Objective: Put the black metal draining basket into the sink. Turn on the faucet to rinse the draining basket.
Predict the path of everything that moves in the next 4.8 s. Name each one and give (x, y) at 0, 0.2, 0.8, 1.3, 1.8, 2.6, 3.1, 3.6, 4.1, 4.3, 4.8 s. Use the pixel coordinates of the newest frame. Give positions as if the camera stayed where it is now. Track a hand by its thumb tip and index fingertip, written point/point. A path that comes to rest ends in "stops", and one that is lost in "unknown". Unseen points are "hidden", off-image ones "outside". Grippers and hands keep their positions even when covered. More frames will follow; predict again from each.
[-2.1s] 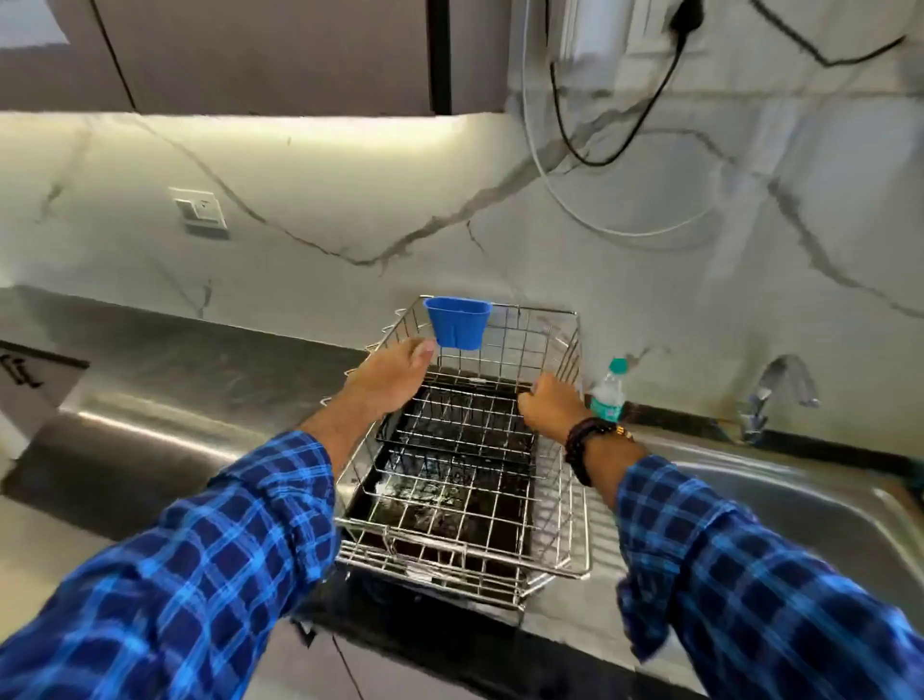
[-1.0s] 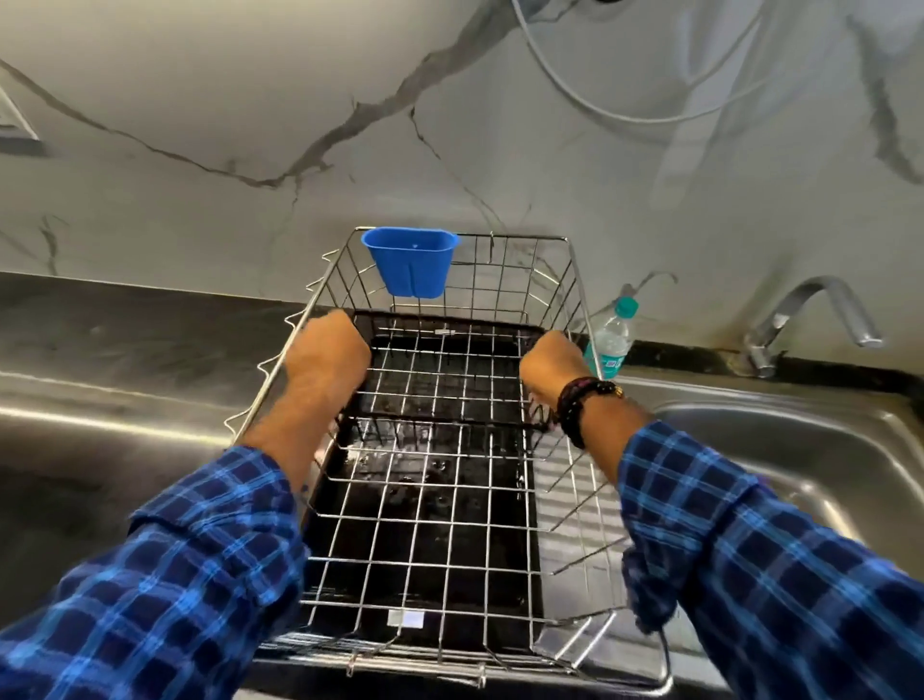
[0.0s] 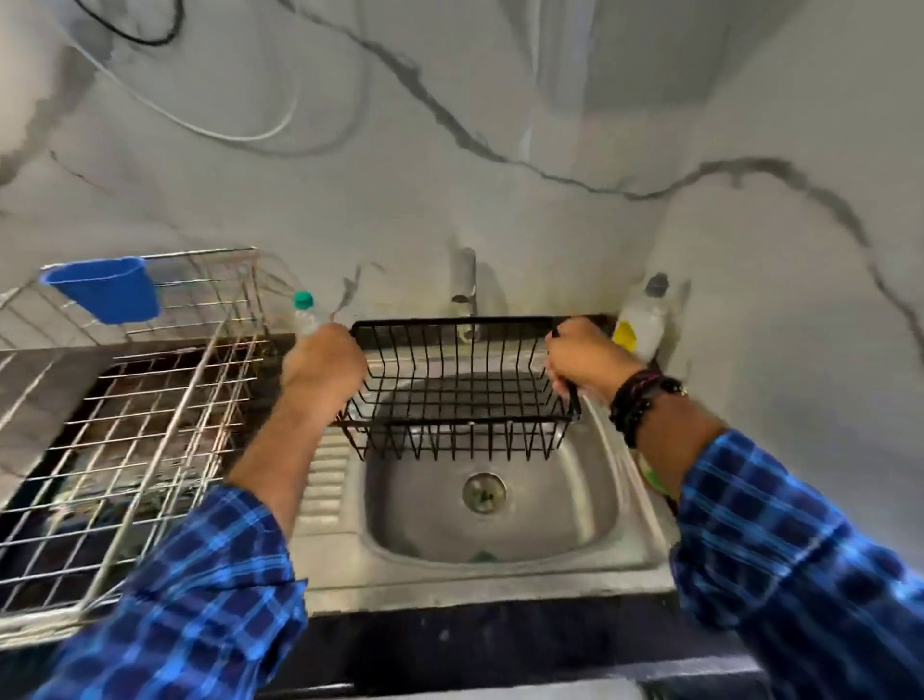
black wire draining basket: (459, 390) (493, 431) (485, 441) (483, 421) (483, 421) (483, 421) (487, 433) (491, 424) (481, 426) (487, 426) (492, 409)
left hand: (339, 350)/(343, 358) (394, 390)/(404, 403) (419, 438)/(423, 428) (424, 429)/(416, 403) (472, 297)/(462, 308) (448, 333)/(448, 333) (434, 468)/(432, 472) (431, 453)/(440, 453) (421, 453)/(429, 457) (430, 455)/(434, 460) (423, 398)/(434, 432)
right hand: (556, 354)/(549, 360) (572, 412)/(564, 408) (550, 437)/(546, 426) (545, 413)/(555, 393) (535, 492)/(518, 469) (552, 471)/(534, 456) (549, 477)/(536, 466) (555, 500)/(540, 473) (556, 495)/(542, 472) (555, 496)/(542, 480) (538, 468)/(524, 457)

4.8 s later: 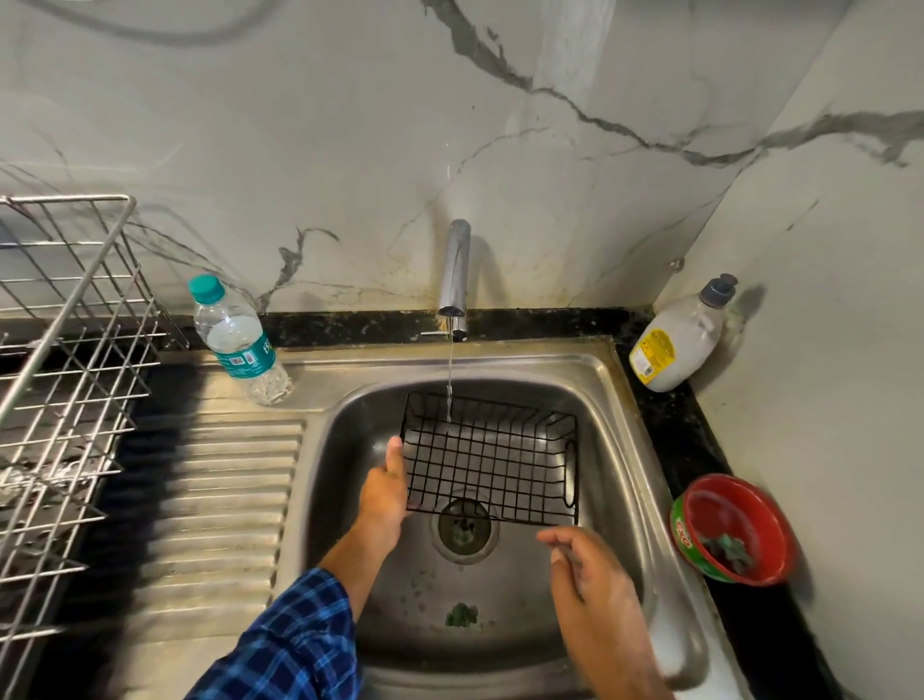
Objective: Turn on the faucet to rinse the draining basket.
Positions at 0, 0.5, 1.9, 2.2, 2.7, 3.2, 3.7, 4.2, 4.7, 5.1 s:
black wire draining basket: (489, 459) (466, 429) (454, 382) (452, 366) (495, 375) (526, 381) (535, 404) (478, 439) (429, 447) (447, 429)
left hand: (394, 429)/(406, 460) (365, 421)/(394, 433) (359, 410)/(375, 392) (353, 385)/(373, 380) (394, 385)/(422, 380) (415, 414)/(462, 418) (419, 414)/(461, 442) (389, 411)/(400, 438) (346, 437)/(378, 463) (345, 428)/(383, 442)
right hand: (554, 555)/(535, 543) (457, 379)/(440, 385) (486, 399)/(503, 383) (404, 443)/(396, 414) (433, 426)/(443, 433) (445, 444)/(447, 403) (440, 366)/(448, 390) (415, 399)/(402, 410) (435, 388)/(438, 407) (472, 391)/(486, 412)

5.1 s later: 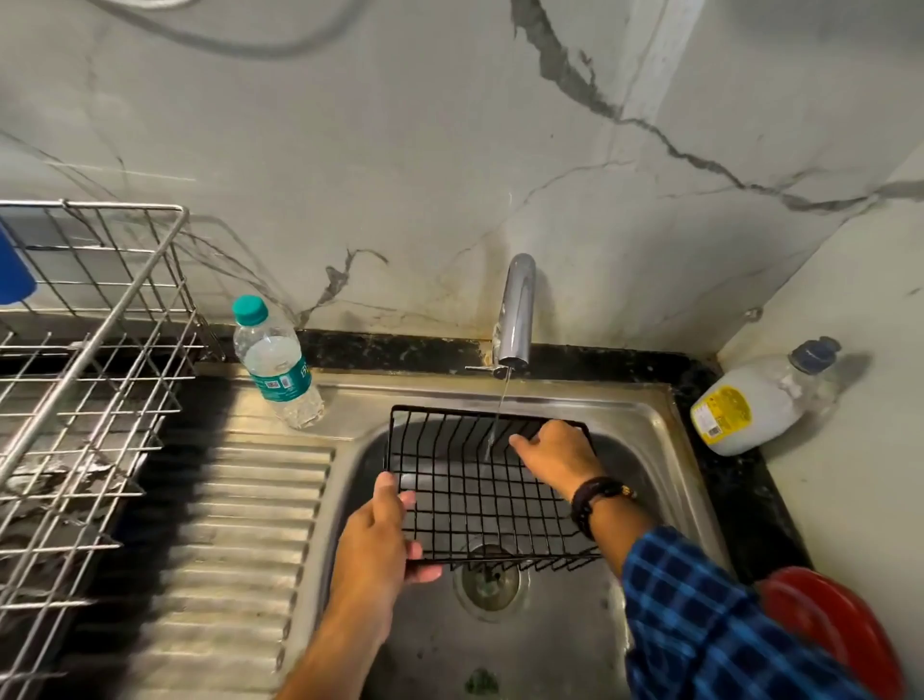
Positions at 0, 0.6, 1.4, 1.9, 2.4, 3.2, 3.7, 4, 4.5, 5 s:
black wire draining basket: (494, 488) (499, 471) (497, 491) (555, 460) (495, 457) (550, 471) (508, 475) (519, 483) (523, 465) (499, 462)
left hand: (379, 472)/(418, 489) (421, 470)/(447, 467) (401, 472)/(428, 467) (433, 446)/(466, 467) (414, 443)/(431, 465) (560, 447)/(557, 433) (427, 450)/(417, 465) (419, 444)/(420, 466) (471, 410)/(479, 427) (410, 415)/(403, 404)
right hand: (515, 434)/(529, 460) (421, 505)/(407, 520) (576, 438)/(579, 465) (448, 428)/(478, 387) (581, 397)/(579, 435) (573, 450)/(559, 447) (596, 465)/(559, 473) (619, 479)/(576, 482) (545, 481)/(548, 420) (569, 438)/(566, 417)

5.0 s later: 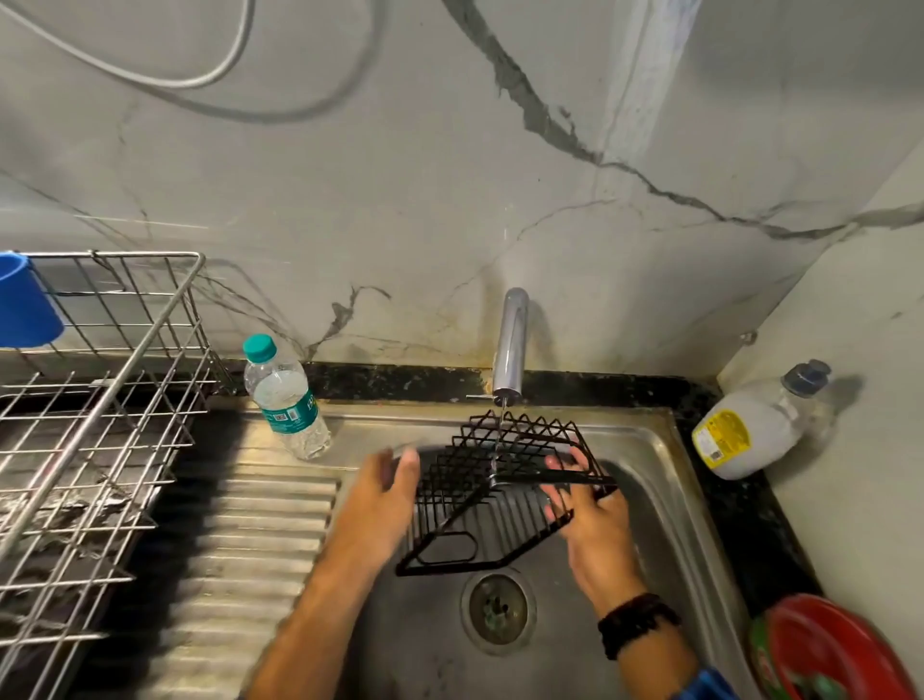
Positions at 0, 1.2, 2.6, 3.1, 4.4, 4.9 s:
black wire draining basket: (501, 491) (515, 504) (505, 510) (503, 502) (474, 514) (471, 512)
left hand: (411, 445)/(405, 434) (359, 491)/(366, 507) (396, 495)/(412, 522) (415, 474)/(439, 497) (358, 528)/(375, 563) (348, 501)/(373, 521)
right hand: (568, 465)/(566, 444) (615, 510)/(627, 530) (426, 422)/(427, 436) (448, 442)/(467, 397) (400, 482)/(424, 438) (531, 432)/(530, 435)

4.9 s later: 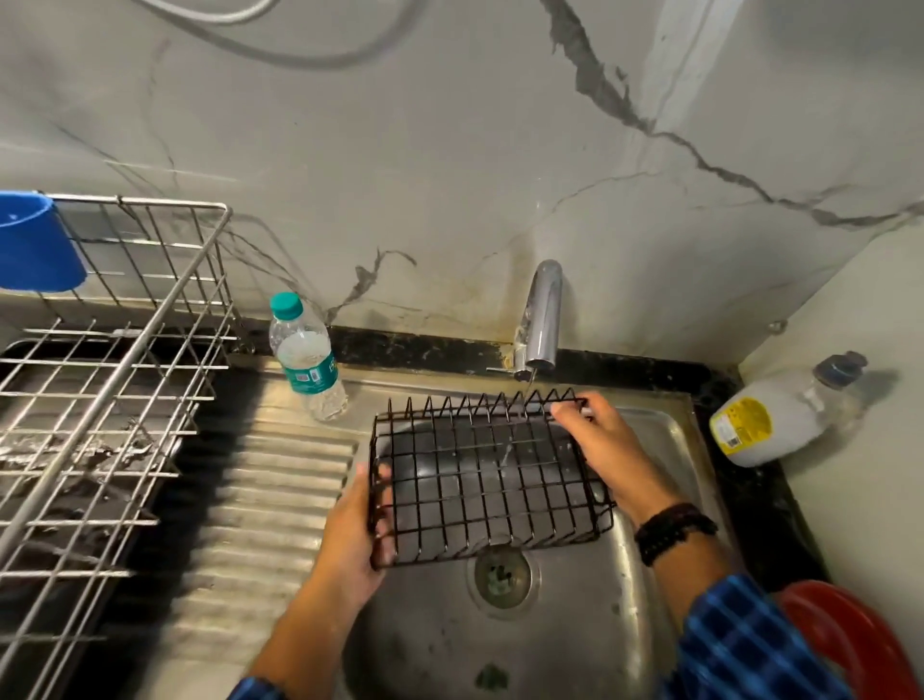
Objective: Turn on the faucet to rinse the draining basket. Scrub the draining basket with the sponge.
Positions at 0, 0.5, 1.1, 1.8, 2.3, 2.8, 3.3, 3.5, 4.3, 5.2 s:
black wire draining basket: (491, 478) (481, 490) (480, 473) (482, 464) (537, 533) (516, 532) (523, 538) (508, 512) (530, 589) (570, 669)
left hand: (368, 459)/(393, 480) (370, 463)/(411, 483) (388, 451)/(400, 513) (355, 471)/(406, 488) (426, 544)/(415, 524) (393, 523)/(400, 503) (420, 519)/(412, 525) (412, 509)/(396, 518) (436, 535)/(440, 550) (423, 569)/(427, 662)
right hand: (555, 403)/(553, 407) (527, 388)/(558, 377) (504, 478)/(481, 426) (601, 402)/(581, 400) (648, 493)/(609, 490) (647, 486)/(598, 513) (626, 515)/(627, 548) (605, 508)/(608, 475) (620, 591)/(612, 595) (805, 672)/(803, 637)

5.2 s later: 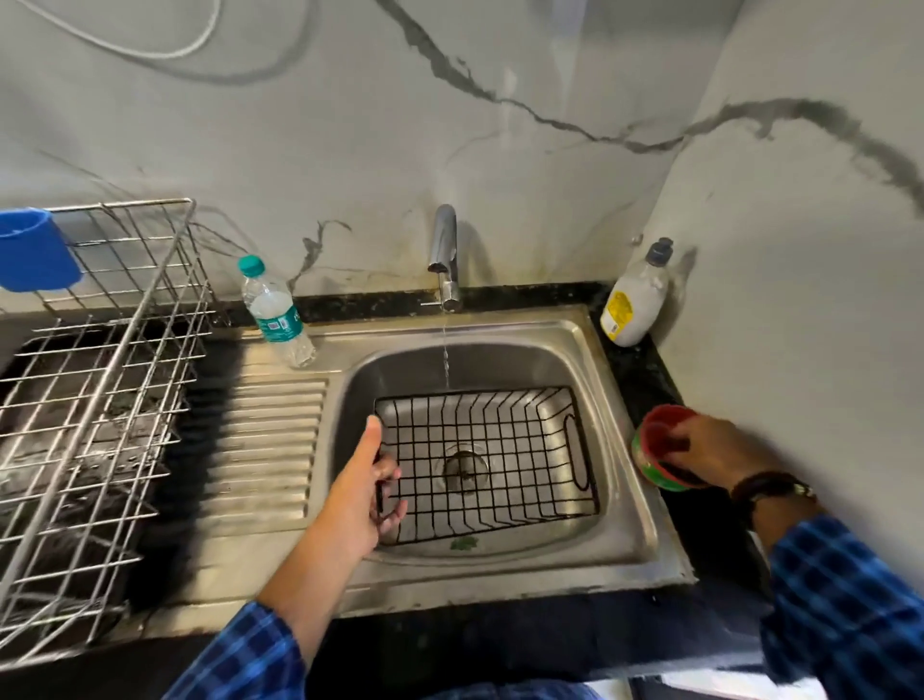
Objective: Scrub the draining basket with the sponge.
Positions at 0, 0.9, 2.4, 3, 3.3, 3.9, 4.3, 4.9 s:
black wire draining basket: (484, 462) (536, 453) (496, 420) (486, 393) (476, 413) (476, 405) (464, 397) (474, 419)
small green sponge: hidden hidden hidden (444, 361) (486, 358) (465, 360) (462, 421) (437, 448)
left hand: (376, 417)/(387, 472) (393, 422)/(422, 493) (367, 388)/(401, 452) (348, 385)/(386, 450) (340, 398)/(376, 463) (326, 400)/(366, 468) (325, 390)/(361, 455) (339, 395)/(368, 455)
right hand: (663, 462)/(665, 445) (443, 436)/(442, 441) (488, 440)/(485, 442) (443, 364)/(436, 351) (483, 358)/(480, 348) (480, 370)/(464, 351) (463, 414)/(455, 412) (450, 437)/(438, 440)

